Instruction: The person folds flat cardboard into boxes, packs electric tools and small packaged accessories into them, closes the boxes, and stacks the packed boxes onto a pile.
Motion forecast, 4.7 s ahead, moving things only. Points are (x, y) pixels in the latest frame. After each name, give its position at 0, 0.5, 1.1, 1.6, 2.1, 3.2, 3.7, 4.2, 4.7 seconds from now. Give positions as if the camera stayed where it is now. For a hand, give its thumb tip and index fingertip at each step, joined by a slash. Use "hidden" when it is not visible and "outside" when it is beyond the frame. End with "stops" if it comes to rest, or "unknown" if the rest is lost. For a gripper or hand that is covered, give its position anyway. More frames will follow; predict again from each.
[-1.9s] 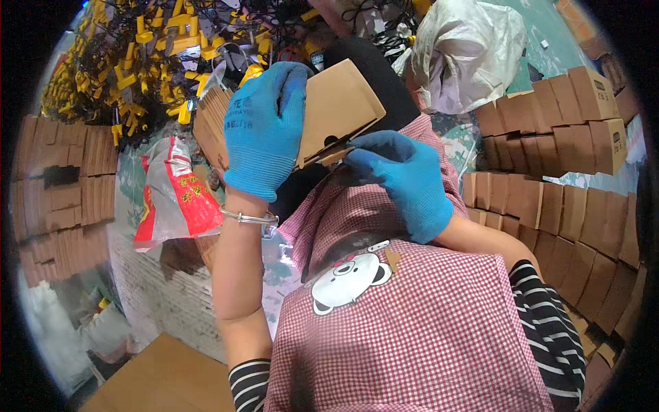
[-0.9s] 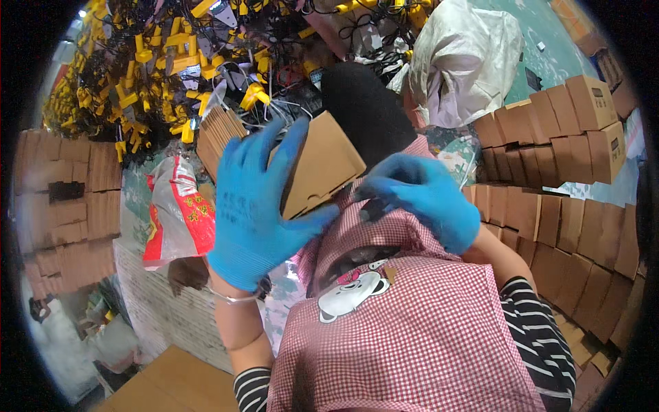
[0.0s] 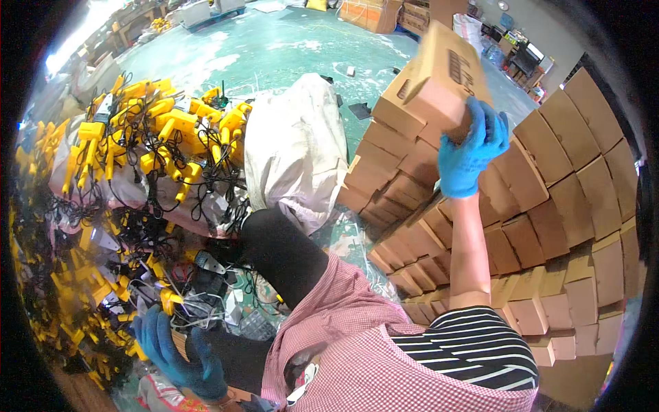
brown printed cardboard box: (445, 80) (446, 92) (455, 112) stops
brown printed cardboard box: hidden hidden (193, 376) (169, 370) (119, 332) (206, 352) outside outside outside
white plastic strap: hidden hidden (203, 351) (181, 374) outside hidden hidden hidden hidden
left hand: (187, 329)/(158, 313) (173, 351)/(154, 340) (207, 367)/(196, 381) (228, 399)/(208, 398) outside/(114, 411) (201, 386)/(177, 366) outside/(182, 395) outside unknown
right hand: (456, 128)/(466, 100) (460, 124)/(463, 104) (324, 162)/(303, 143) (208, 254)/(187, 233) (150, 325)/(132, 314) (226, 344)/(190, 306) (259, 361)/(238, 344) (246, 359)/(244, 352) (286, 369)/(279, 368)

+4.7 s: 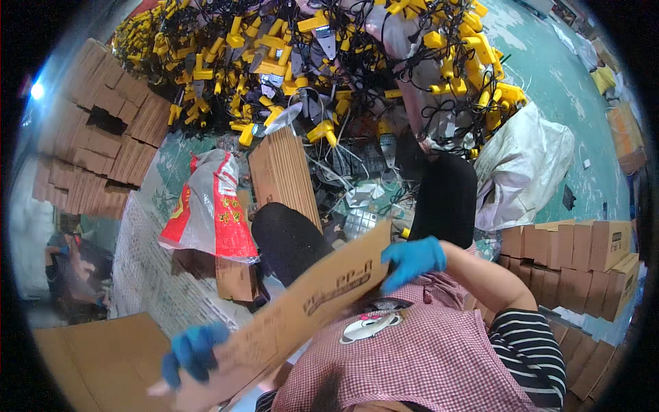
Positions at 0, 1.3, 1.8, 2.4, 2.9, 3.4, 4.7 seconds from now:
brown printed cardboard box: (288, 314) (360, 195) (375, 238) (382, 255) (370, 256) (313, 245) (325, 224)
left hand: (169, 378)/(187, 378) (316, 204)/(311, 175) (348, 249)/(318, 212) (385, 289)/(377, 246) (341, 282)/(320, 244) (178, 240)/(173, 240) (334, 265)/(319, 213)
right hand: (384, 284)/(370, 274) (374, 204)/(386, 140) (397, 222)/(376, 181) (399, 246)/(392, 210) (406, 238)/(389, 210) (405, 218)/(399, 207) (433, 132)/(427, 128)

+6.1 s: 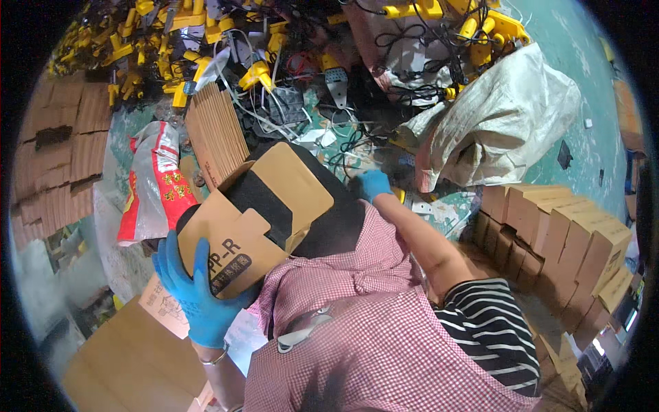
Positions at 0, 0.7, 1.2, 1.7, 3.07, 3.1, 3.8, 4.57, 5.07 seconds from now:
brown printed cardboard box: (237, 237) (250, 232) (271, 217) (305, 229) (348, 207) (346, 190) (248, 205) (253, 183) (262, 184)
black metal tool stand: (263, 201) (293, 187) hidden hidden hidden hidden hidden hidden hidden
yellow pipe welding tool with cord: (397, 196) (458, 158) (336, 171) hidden hidden hidden (233, 249) (237, 238) (240, 232)
left hand: (249, 282)/(204, 238) (261, 272)/(235, 232) (289, 257)/(272, 210) (289, 237)/(270, 192) (303, 249)/(296, 185) (300, 240)/(288, 179) (249, 266)/(174, 224) (213, 235)/(219, 211) (290, 255)/(281, 243)
right hand: (363, 181)/(363, 179) (568, 151)/(566, 137) (416, 115)/(405, 105) (434, 141)/(418, 163) outside/(474, 404) (475, 390)/(467, 394) (300, 221)/(297, 210) (320, 247)/(285, 221) (315, 241)/(311, 221)

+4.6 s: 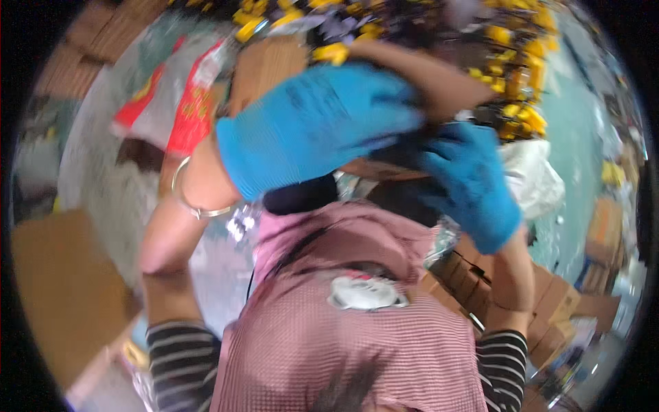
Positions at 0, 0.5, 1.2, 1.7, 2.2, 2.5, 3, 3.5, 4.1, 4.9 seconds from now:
brown printed cardboard box: (412, 113) (394, 121) (393, 122) (407, 153) (381, 129) (376, 123) (405, 147) (422, 180) (460, 221) (474, 244)
small clear accessory bag: hidden (249, 218) (401, 139) hidden hidden hidden hidden hidden hidden hidden
left hand: (349, 129)/(378, 112) (266, 230)/(260, 215) (292, 92)/(265, 50) (329, 117)/(335, 99) (316, 146)/(336, 109) (321, 147)/(330, 125) (333, 164)/(345, 147) (404, 110)/(402, 98) (426, 126)/(422, 116) (379, 230)/(416, 207)
right hand: (420, 191)/(421, 153) (413, 186)/(426, 166) (466, 179)/(477, 142) (445, 162)/(444, 128) (410, 181)/(411, 123) (400, 170)/(403, 115) (398, 199)/(403, 184) (370, 202)/(377, 194) (388, 202)/(391, 197) (439, 184)/(396, 179)

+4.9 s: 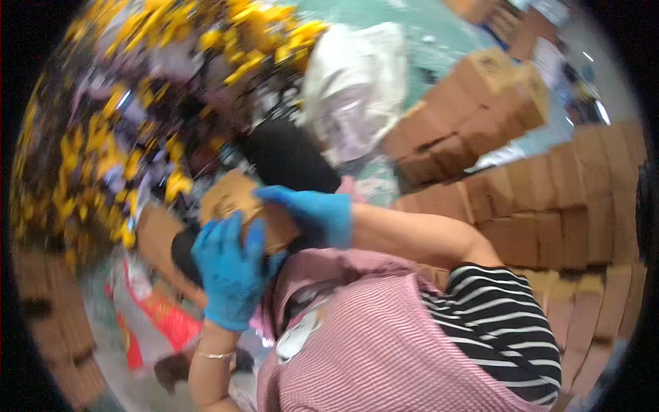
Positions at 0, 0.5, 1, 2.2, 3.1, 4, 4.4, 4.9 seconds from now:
brown printed cardboard box: (245, 211) (486, 45) (511, 84) stops
brown printed cardboard box: hidden hidden (152, 240) (98, 146) (211, 230) (243, 253) (211, 267) (229, 360)
left hand: (274, 252)/(256, 220) (292, 206)/(279, 169) (184, 226)/(165, 216) (92, 209)/(48, 216) (198, 243)/(159, 233) (267, 281)/(235, 246) (216, 299)/(167, 273) (132, 402)/(146, 400)
right hand: (256, 187)/(246, 216) (516, 70)/(499, 62) (522, 94)/(502, 86) (181, 123)/(166, 95) (224, 210)/(212, 173) (261, 235)/(232, 212) (242, 216)/(202, 203) (262, 276)/(242, 268)

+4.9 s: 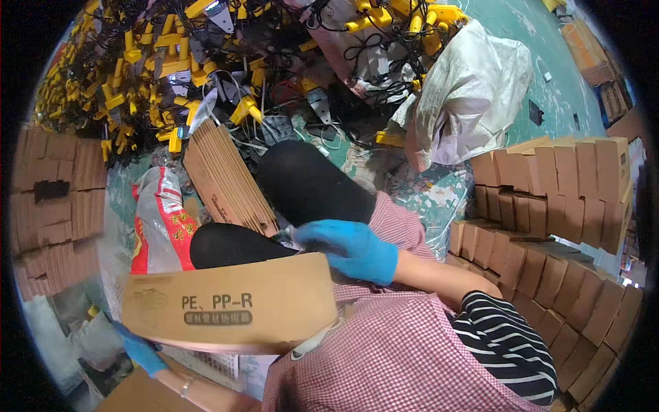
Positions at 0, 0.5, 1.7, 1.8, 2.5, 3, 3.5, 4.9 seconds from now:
brown printed cardboard box: (232, 304) (212, 276) (244, 209) (246, 207) (250, 197) (275, 192) (284, 176) (327, 156)
black metal tool stand: hidden hidden (323, 123) (308, 133) (291, 146) hidden hidden hidden
yellow pipe welding tool with cord: hidden hidden hidden hidden hidden outside (484, 61) hidden
left hand: (119, 320)/(134, 318) (144, 304)/(125, 294) (266, 248)/(222, 199) (274, 246)/(227, 193) (282, 229)/(237, 181) (290, 239)/(242, 183) (297, 218)/(267, 160) (311, 191)/(278, 124)
right hand: (317, 264)/(298, 248) (362, 161)/(355, 150) (365, 115)/(356, 89) (348, 126)/(340, 103) (311, 157)/(307, 131) outside (575, 60)/(569, 68) (550, 91)/(521, 62)

